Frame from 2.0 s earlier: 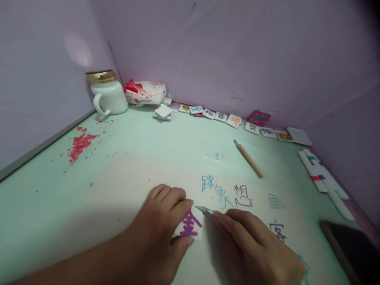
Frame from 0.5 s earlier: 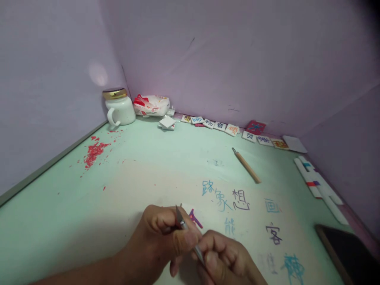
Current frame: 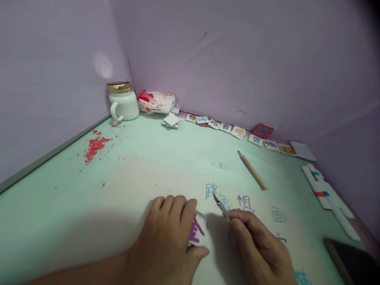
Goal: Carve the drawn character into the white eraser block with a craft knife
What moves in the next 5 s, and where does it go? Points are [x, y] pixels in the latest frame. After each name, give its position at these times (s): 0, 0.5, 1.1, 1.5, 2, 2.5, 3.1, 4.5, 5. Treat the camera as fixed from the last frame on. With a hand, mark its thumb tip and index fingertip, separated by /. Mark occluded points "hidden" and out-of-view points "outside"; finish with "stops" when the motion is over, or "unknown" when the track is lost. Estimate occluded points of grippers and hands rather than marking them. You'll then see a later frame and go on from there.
white eraser block with purple character: [192, 228] [187, 222] [189, 223] [189, 224] [189, 223] [189, 224] [190, 224] [192, 224] [192, 221]
silver craft knife: [227, 214] [216, 217] [216, 220] [215, 221] [216, 221] [215, 217] [216, 219] [219, 212] [220, 225]
left hand: [196, 242]/[198, 214] [181, 229]/[191, 208] [185, 231]/[195, 212] [186, 233]/[196, 216] [186, 234]/[196, 216] [185, 232]/[197, 214] [185, 233]/[198, 213] [183, 234]/[199, 215] [182, 235]/[198, 211]
right hand: [231, 219]/[223, 220] [224, 225]/[215, 214] [221, 226]/[214, 219] [220, 226]/[215, 222] [222, 224]/[215, 221] [223, 218]/[218, 215] [222, 222]/[217, 219] [227, 213]/[223, 215] [228, 229]/[222, 226]

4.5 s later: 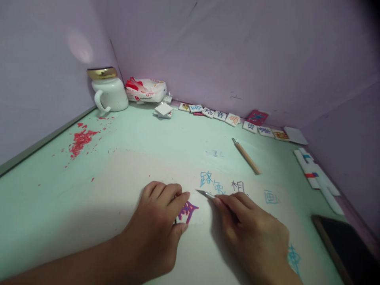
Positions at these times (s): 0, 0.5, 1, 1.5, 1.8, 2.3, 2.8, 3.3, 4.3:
silver craft knife: [213, 198] [214, 211] [216, 213] [216, 216] [215, 213] [215, 216] [217, 209] [218, 208] [218, 211]
right hand: [221, 199]/[218, 201] [222, 214]/[216, 212] [226, 215]/[218, 214] [223, 219]/[216, 218] [222, 215]/[217, 215] [222, 218]/[216, 220] [224, 214]/[219, 212] [227, 210]/[223, 210] [223, 213]/[220, 213]

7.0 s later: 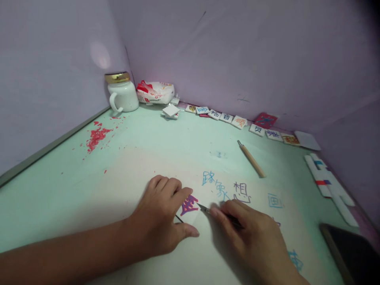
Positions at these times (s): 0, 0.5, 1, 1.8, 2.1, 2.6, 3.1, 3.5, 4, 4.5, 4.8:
left hand: [197, 233]/[191, 197] [196, 235]/[189, 196] [195, 234]/[189, 198] [189, 222]/[190, 199] [186, 222]/[190, 200] [181, 218]/[194, 199] [180, 218]/[195, 197] [180, 217]/[197, 198] [181, 217]/[193, 197] [194, 229]/[186, 203] [194, 228]/[187, 203]
right hand: [213, 210]/[223, 226] [213, 207]/[214, 215] [210, 207]/[220, 219] [209, 208]/[220, 220] [210, 206]/[217, 216] [211, 208]/[221, 218] [212, 208]/[222, 218] [211, 209]/[221, 218] [220, 210]/[219, 212] [215, 211]/[212, 207] [214, 210]/[210, 207]

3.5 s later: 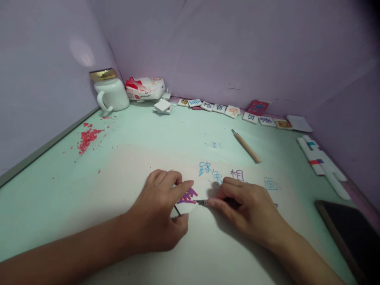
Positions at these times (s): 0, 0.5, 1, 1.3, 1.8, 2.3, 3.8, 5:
left hand: [178, 209]/[194, 189] [180, 209]/[189, 188] [194, 219]/[184, 195] [194, 218]/[185, 195] [195, 219]/[187, 195] [194, 218]/[189, 196] [192, 216]/[188, 196] [190, 216]/[189, 197]
right hand: [208, 198]/[220, 206] [217, 198]/[217, 200] [212, 199]/[210, 196] stops

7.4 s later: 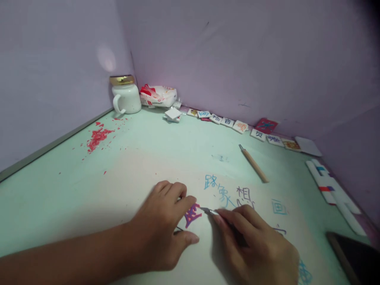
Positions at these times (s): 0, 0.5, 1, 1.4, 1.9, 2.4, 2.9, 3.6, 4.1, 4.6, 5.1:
silver craft knife: [216, 214] [217, 215] [219, 217] [240, 232] [265, 243] [272, 239] [270, 234] [268, 242] [243, 249] [234, 247] [224, 227]
left hand: [187, 231]/[195, 213] [188, 235]/[192, 215] [191, 240]/[194, 214] [190, 237]/[192, 216] [190, 235]/[194, 214] [191, 234]/[196, 214] [190, 233]/[196, 214] [192, 235]/[196, 214] [197, 239]/[195, 209] [186, 236]/[195, 210] [178, 226]/[196, 207]

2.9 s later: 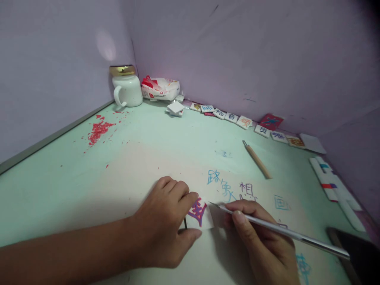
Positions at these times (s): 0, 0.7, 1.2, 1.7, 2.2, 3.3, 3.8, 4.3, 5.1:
silver craft knife: [275, 229] [274, 236] [248, 243] [238, 240] [228, 221] [216, 228] stops
left hand: [194, 226]/[199, 208] [195, 228]/[200, 207] [200, 231]/[199, 203] [189, 229]/[199, 204] [182, 219]/[199, 201] [189, 216]/[202, 198] stops
right hand: [233, 213]/[225, 212] [228, 216]/[220, 217] [223, 226]/[213, 221] [240, 223]/[228, 206] [224, 225]/[226, 227] [227, 233]/[215, 231] [225, 227]/[215, 232] [224, 228]/[216, 235] [221, 225]/[216, 237]

